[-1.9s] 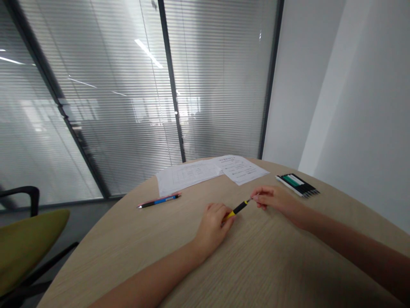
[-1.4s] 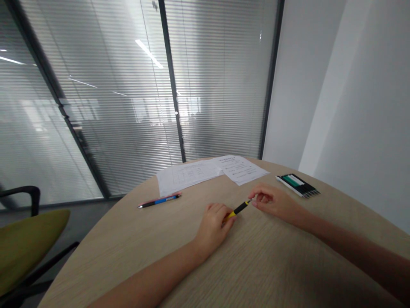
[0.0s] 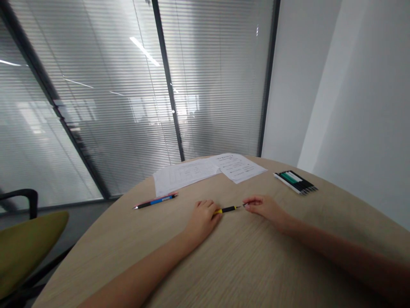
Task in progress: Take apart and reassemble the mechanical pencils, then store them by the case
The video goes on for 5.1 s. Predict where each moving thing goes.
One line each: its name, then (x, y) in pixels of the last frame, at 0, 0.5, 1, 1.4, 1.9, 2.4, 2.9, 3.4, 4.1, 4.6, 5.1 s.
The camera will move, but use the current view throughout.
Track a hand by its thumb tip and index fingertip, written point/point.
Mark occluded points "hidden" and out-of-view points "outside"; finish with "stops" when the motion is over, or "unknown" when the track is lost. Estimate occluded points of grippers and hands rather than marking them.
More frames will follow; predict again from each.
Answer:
yellow and black mechanical pencil: (222, 210) (224, 211) (224, 213) (225, 214) (226, 215) (225, 213) (226, 215) (228, 217) (230, 219) (227, 213) (226, 213)
left hand: (221, 214)/(220, 214) (222, 215)/(221, 215) (223, 217)/(222, 217) (223, 218)/(222, 218) (223, 218)/(223, 219) (223, 217)/(222, 217) (225, 219)/(223, 220) (226, 221)/(224, 223) (227, 222)/(227, 222) (224, 216)/(223, 217) (224, 217)/(222, 218)
right hand: (246, 207)/(243, 204) (244, 211)/(241, 207) (244, 212)/(241, 210) (244, 214)/(242, 212) (244, 211)/(243, 213) (244, 209)/(243, 208) (244, 212)/(242, 212) (244, 215)/(242, 217) (244, 209)/(250, 226) (246, 203)/(247, 209) (245, 211)/(241, 206)

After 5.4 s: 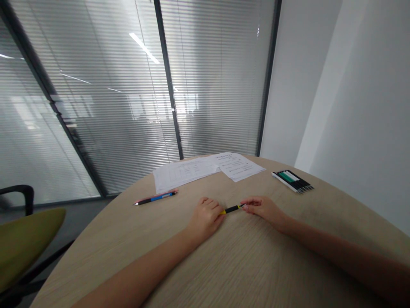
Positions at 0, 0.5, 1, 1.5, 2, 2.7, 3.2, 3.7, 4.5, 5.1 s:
right hand: (243, 209)/(240, 206) (244, 207)/(241, 204) (243, 210)/(240, 209) (243, 210)/(244, 216) (242, 205)/(249, 222) (243, 206)/(241, 203) (245, 209)/(241, 208) (244, 212)/(242, 213) (242, 207)/(248, 224) (242, 211)/(240, 209)

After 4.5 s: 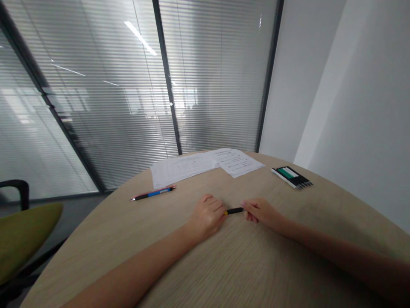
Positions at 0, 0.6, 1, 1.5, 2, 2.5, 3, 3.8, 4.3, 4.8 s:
yellow and black mechanical pencil: (228, 212) (226, 207) (227, 200) (226, 200) (225, 195) (227, 201) (228, 202) (226, 196) stops
left hand: (226, 213)/(224, 215) (224, 211)/(222, 210) (218, 206)/(221, 203) (217, 206)/(219, 202) (217, 201)/(218, 199) (219, 207)/(221, 204) (219, 207)/(222, 203) (218, 202)/(219, 199) stops
right hand: (240, 203)/(246, 219) (240, 207)/(238, 204) (246, 198)/(243, 196) (246, 195)/(248, 203) (248, 190)/(244, 189) (248, 194)/(251, 203) (244, 203)/(240, 201) (248, 194)/(244, 187) (248, 193)/(248, 199) (250, 190)/(246, 200)

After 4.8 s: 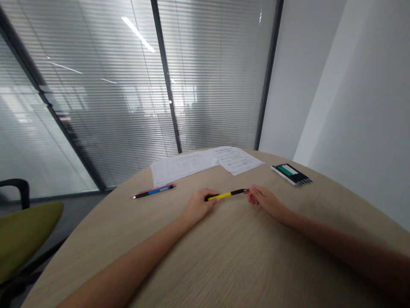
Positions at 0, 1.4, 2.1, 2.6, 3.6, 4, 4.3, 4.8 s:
yellow and black mechanical pencil: (226, 195) (226, 194) (228, 196) (229, 199) (256, 185) (266, 193) (272, 193) (272, 195)
left hand: (218, 200)/(219, 196) (217, 199)/(219, 196) (218, 201)/(221, 197) (224, 204)/(224, 205) (225, 209)/(225, 203) (225, 211)/(224, 207) stops
right hand: (249, 188)/(246, 197) (247, 193)/(245, 193) (248, 194)/(249, 199) (245, 204)/(232, 196) (252, 188)/(252, 190) (257, 174)/(246, 182) (266, 162)/(271, 183) (267, 161)/(279, 184)

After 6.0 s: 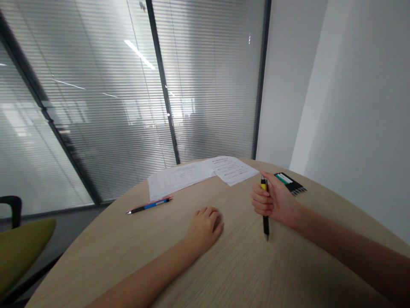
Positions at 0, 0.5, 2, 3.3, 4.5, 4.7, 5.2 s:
yellow and black mechanical pencil: (265, 208) (265, 208) (266, 194) (274, 192) (276, 186) stops
right hand: (258, 175)/(271, 195) (257, 177)/(269, 194) (263, 192)/(260, 178) (282, 199)/(289, 203) (282, 190)/(285, 192) stops

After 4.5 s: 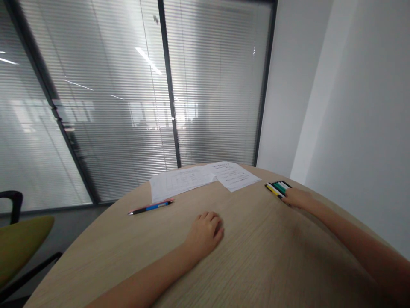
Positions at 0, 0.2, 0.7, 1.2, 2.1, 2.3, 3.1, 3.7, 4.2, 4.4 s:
blue and black mechanical pencil: (151, 208) (151, 208) (151, 208) (151, 208) (151, 208) (151, 208) (151, 208) (155, 209) (162, 207) (165, 206)
left hand: (222, 230)/(222, 225) (221, 230)/(222, 225) (221, 230)/(222, 225) (221, 230)/(222, 225) (222, 230)/(222, 225) (222, 232)/(222, 226) (168, 206)/(167, 202) (158, 207)/(160, 206) unknown
right hand: (283, 198)/(286, 200) (284, 199)/(287, 201) (283, 198)/(287, 200) (282, 198)/(287, 200) (239, 227)/(232, 214) (238, 227)/(231, 214) unknown

